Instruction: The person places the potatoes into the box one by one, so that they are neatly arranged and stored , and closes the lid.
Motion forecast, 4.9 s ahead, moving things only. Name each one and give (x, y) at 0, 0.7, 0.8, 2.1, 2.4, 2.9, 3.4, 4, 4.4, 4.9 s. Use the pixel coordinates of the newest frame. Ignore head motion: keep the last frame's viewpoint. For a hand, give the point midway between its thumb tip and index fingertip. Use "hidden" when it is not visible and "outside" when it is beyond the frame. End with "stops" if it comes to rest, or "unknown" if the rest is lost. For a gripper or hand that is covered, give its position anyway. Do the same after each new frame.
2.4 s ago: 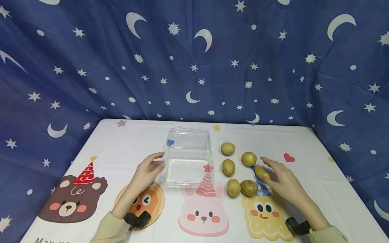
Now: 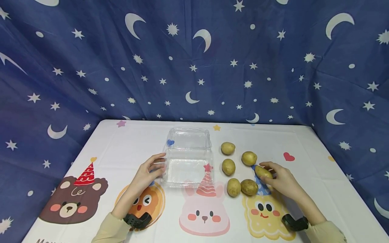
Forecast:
elongated yellow potato: (263, 173) (265, 172) (265, 172) (255, 164) (250, 161) (241, 158) (231, 155) (219, 152) (208, 152) (196, 153)
right hand: (259, 171) (261, 170) (261, 170) (251, 162) (246, 161) (237, 157) (229, 154) (215, 151) (205, 152) (193, 152)

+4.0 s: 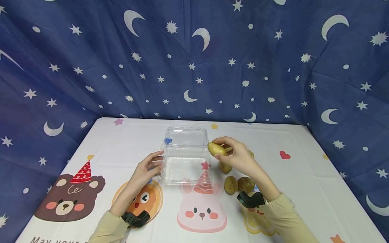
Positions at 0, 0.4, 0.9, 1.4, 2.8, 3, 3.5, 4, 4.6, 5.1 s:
elongated yellow potato: (217, 150) (206, 150) (195, 150) (183, 154) (173, 160) stops
right hand: (213, 149) (203, 150) (191, 150) (179, 154) (172, 158) stops

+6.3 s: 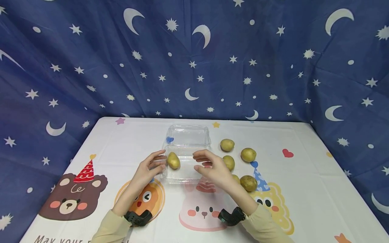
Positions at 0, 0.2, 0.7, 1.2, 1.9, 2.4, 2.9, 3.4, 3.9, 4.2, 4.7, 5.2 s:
right hand: (193, 161) (199, 162) (213, 165) (230, 167) (244, 170) (245, 176) (244, 179) stops

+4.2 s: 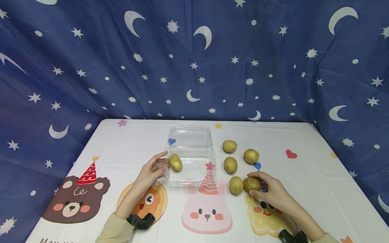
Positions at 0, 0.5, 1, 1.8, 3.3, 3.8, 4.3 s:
dark brownish potato: (252, 185) (251, 185) (252, 185) (252, 181) (233, 164) (222, 157) (210, 154)
right hand: (247, 183) (248, 183) (248, 183) (248, 180) (231, 163) (219, 157) (207, 154)

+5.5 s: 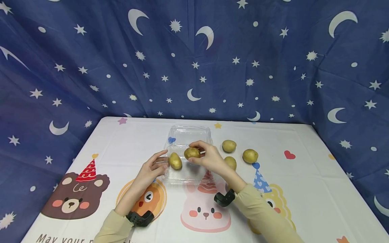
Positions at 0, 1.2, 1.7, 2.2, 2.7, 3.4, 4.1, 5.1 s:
dark brownish potato: (192, 154) (187, 159) stops
right hand: (189, 153) (184, 158) (184, 160) (188, 160) (189, 159) (189, 160) (193, 160) (207, 173)

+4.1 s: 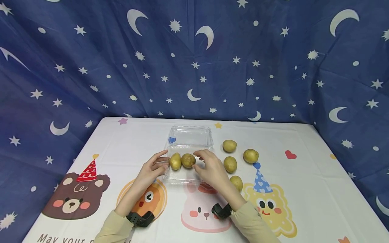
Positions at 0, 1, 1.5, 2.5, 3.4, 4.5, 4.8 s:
right hand: (193, 160) (207, 173) (220, 177) (233, 184) stops

